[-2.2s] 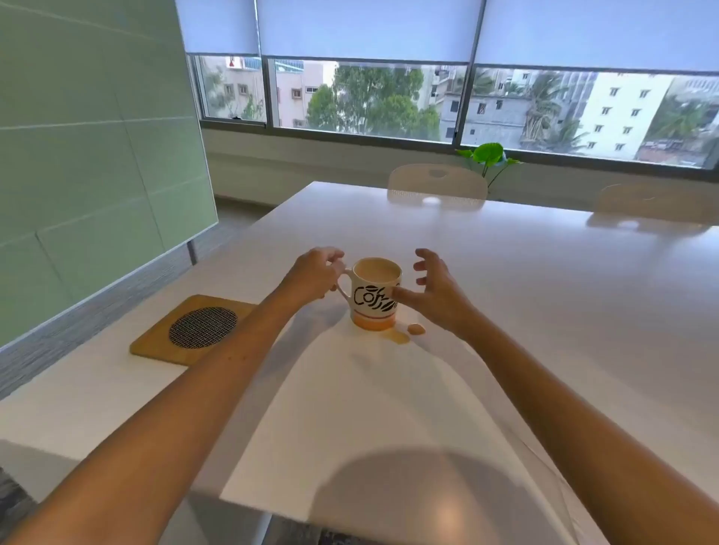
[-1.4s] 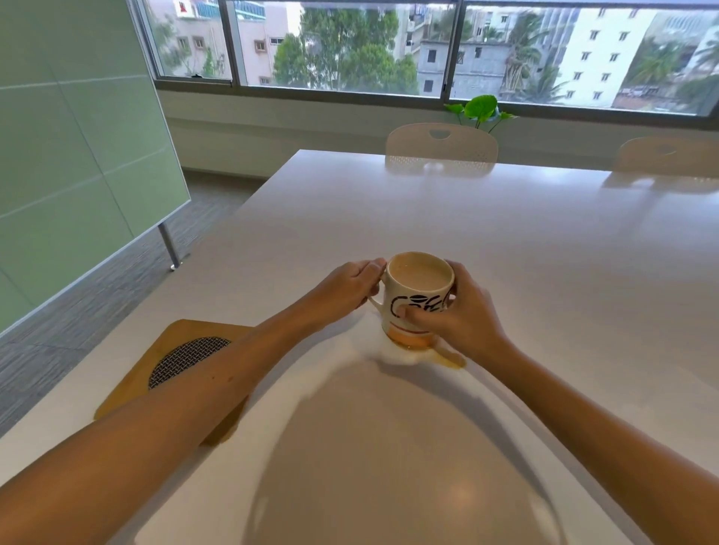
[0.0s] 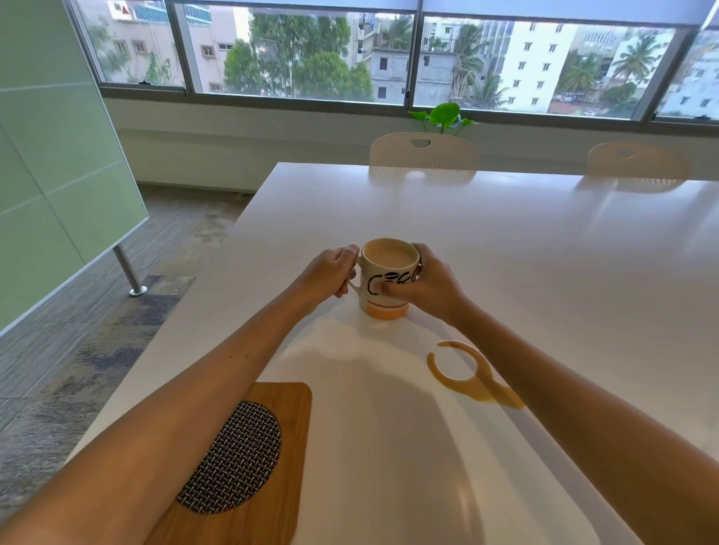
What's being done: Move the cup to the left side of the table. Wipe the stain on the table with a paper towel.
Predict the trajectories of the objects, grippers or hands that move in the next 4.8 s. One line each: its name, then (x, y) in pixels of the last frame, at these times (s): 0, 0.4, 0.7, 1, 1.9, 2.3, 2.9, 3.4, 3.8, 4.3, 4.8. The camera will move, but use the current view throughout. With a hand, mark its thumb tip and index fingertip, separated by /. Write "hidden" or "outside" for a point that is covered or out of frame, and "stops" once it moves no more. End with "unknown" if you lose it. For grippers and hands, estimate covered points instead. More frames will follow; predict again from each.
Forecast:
white paper towel: hidden hidden hidden hidden outside outside (679, 439) (598, 314) (526, 348) (479, 369) (476, 367)
left hand: (354, 244)/(357, 270) (345, 245)/(353, 262) (341, 263)/(329, 260) (366, 344)/(360, 335) (439, 360)/(441, 338) outside (611, 314)/(704, 347) (360, 321)/(370, 311) (343, 354)/(348, 344) stops
right hand: (375, 287)/(397, 250) (380, 293)/(399, 255) (449, 295)/(457, 265) (604, 324)/(600, 312) outside outside (690, 439)/(633, 310) (615, 330)/(599, 308) (495, 352)/(484, 331) (467, 391)/(434, 387) (459, 358)/(504, 343)

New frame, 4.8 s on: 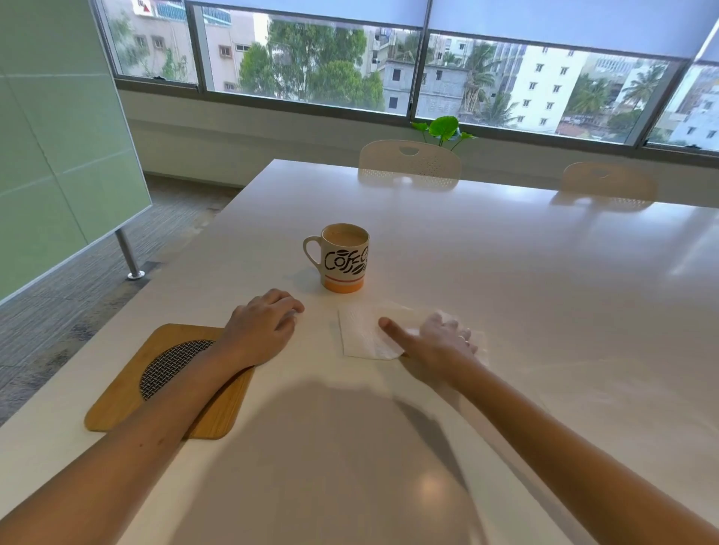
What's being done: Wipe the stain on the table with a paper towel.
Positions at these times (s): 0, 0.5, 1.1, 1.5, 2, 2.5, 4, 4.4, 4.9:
white paper towel: (404, 333) (381, 331) (413, 320) (411, 334) (374, 350) (402, 325) (414, 327) (370, 373) (475, 314)
right hand: (384, 319)/(436, 318) (366, 340)/(382, 304) (453, 329)/(416, 312) (420, 351)/(408, 325) (409, 368)/(359, 349) (431, 327)/(397, 307) (442, 335)/(410, 319) (388, 391)/(361, 376) (477, 319)/(470, 308)

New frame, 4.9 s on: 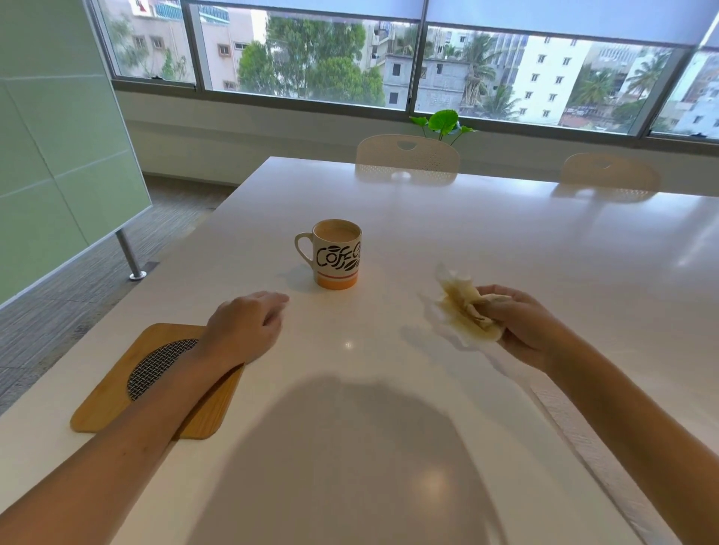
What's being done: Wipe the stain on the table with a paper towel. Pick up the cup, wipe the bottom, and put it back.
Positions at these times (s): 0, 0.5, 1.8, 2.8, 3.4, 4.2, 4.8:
cream and orange coffee mug: (336, 255) (336, 255) (336, 255) (332, 254) (330, 207) (339, 194) (330, 199)
white paper towel: (467, 307) (405, 320) (398, 281) (383, 268) (357, 257) (336, 244) (337, 247)
left hand: (279, 308)/(288, 296) (386, 278)/(397, 282) (290, 219)/(287, 224) (309, 232)/(303, 241) (302, 183)/(294, 195) (309, 166)/(298, 178) (299, 170)/(290, 184)
right hand: (470, 312)/(462, 301) (426, 327)/(406, 311) (393, 272)/(399, 261) (376, 263)/(390, 251) (357, 262)/(352, 253) (329, 241)/(328, 223) (339, 255)/(330, 244)

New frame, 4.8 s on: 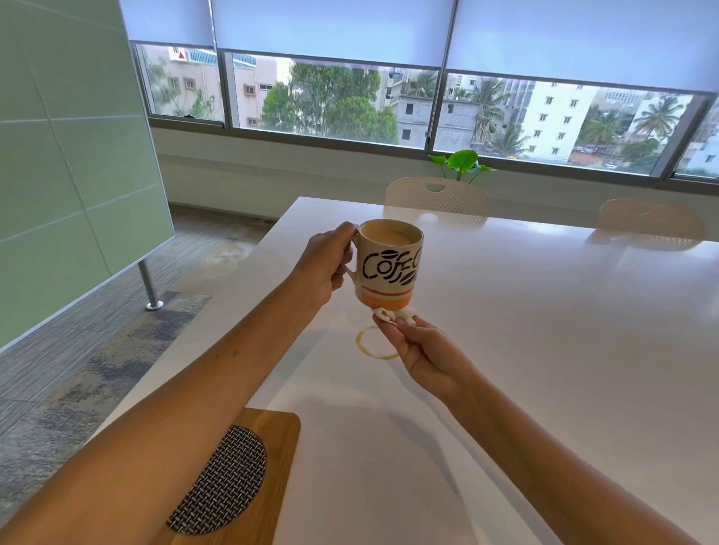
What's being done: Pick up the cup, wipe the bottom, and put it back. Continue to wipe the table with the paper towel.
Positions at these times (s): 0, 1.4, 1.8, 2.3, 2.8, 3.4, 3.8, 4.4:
cream and orange coffee mug: (388, 264) (396, 263) (374, 265) (334, 285) (321, 299) stops
white paper towel: (392, 316) (371, 310) (407, 323) (385, 307) (367, 314) (373, 309) (391, 321) (383, 359)
left hand: (355, 231)/(347, 248) (363, 227)/(356, 246) (341, 233)/(335, 251) (303, 261)/(298, 275) (293, 279)/(288, 291) (290, 282)/(286, 295) (266, 296)/(268, 296) (264, 310)/(265, 305)
right hand: (394, 324)/(384, 311) (379, 300)/(355, 287) (415, 320)/(388, 314) (387, 293)/(361, 285) (368, 301)/(346, 297) (375, 297)/(363, 291) (393, 327)/(386, 316) (404, 353)/(375, 360)

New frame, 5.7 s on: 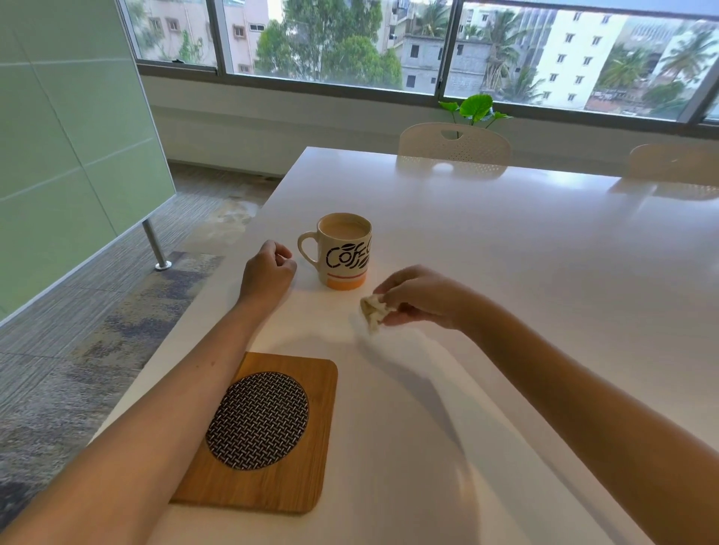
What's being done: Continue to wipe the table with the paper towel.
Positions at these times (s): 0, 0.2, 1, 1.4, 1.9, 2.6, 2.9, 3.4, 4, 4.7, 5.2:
white paper towel: (374, 311) (395, 284) (431, 291) (383, 316) (381, 315) (352, 310) (354, 311) (350, 310) stops
white paper towel: hidden hidden outside outside outside (605, 376) (499, 367) (536, 428) (484, 335) (512, 392) (550, 402)
left hand: (290, 258)/(287, 252) (280, 248)/(269, 241) (432, 301)/(439, 303) (391, 329)/(388, 320) (394, 331)/(376, 317) (357, 317)/(357, 318) (360, 321)/(357, 316) (355, 320)/(355, 315) (348, 318)/(352, 316) stops
right hand: (387, 305)/(376, 302) (409, 293)/(389, 280) (447, 321)/(443, 310) (679, 404)/(676, 375) outside (531, 358)/(516, 328) (449, 369)/(430, 335) (516, 472)/(475, 423) (476, 355)/(461, 326) (489, 413)/(464, 371) (510, 428)/(494, 381)

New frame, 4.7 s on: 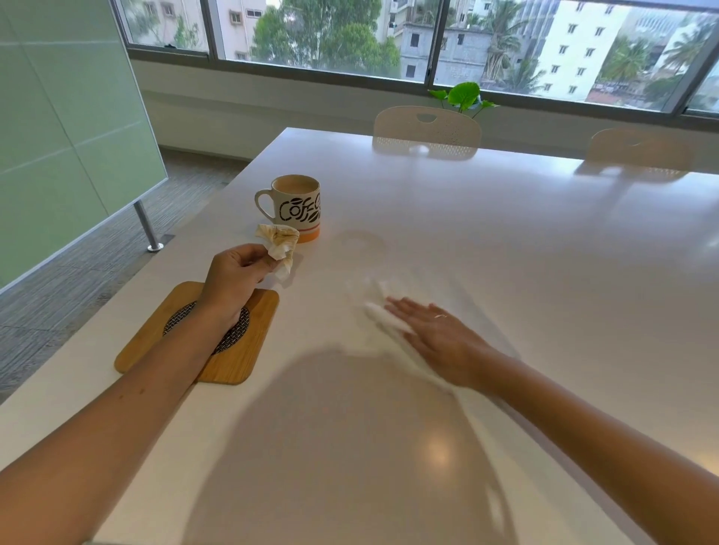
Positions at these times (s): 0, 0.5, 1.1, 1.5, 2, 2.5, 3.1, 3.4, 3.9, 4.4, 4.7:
white paper towel: (280, 243) (281, 244) (274, 239) (255, 236) (253, 230) (251, 229) (252, 230) (244, 224) (232, 207) stops
white paper towel: (421, 315) (452, 323) (440, 309) (416, 259) (359, 239) (389, 251) (354, 254) (374, 271) (361, 243) (396, 270) (406, 244)
left hand: (282, 253)/(281, 246) (284, 254)/(283, 247) (274, 251)/(276, 247) (256, 242)/(255, 238) (254, 237)/(254, 230) (253, 236)/(254, 230) (254, 239)/(254, 231) (246, 232)/(246, 224) (242, 210)/(241, 211) (244, 215)/(244, 212) (243, 213)/(245, 215)
right hand: (399, 329)/(385, 300) (416, 341)/(411, 310) (410, 325)/(397, 298) (392, 264)/(395, 248) (332, 248)/(331, 232) (369, 263)/(364, 244) (326, 273)/(316, 249) (355, 293)/(340, 270) (330, 251)/(327, 233) (380, 279)/(368, 257) (384, 247)/(388, 226)

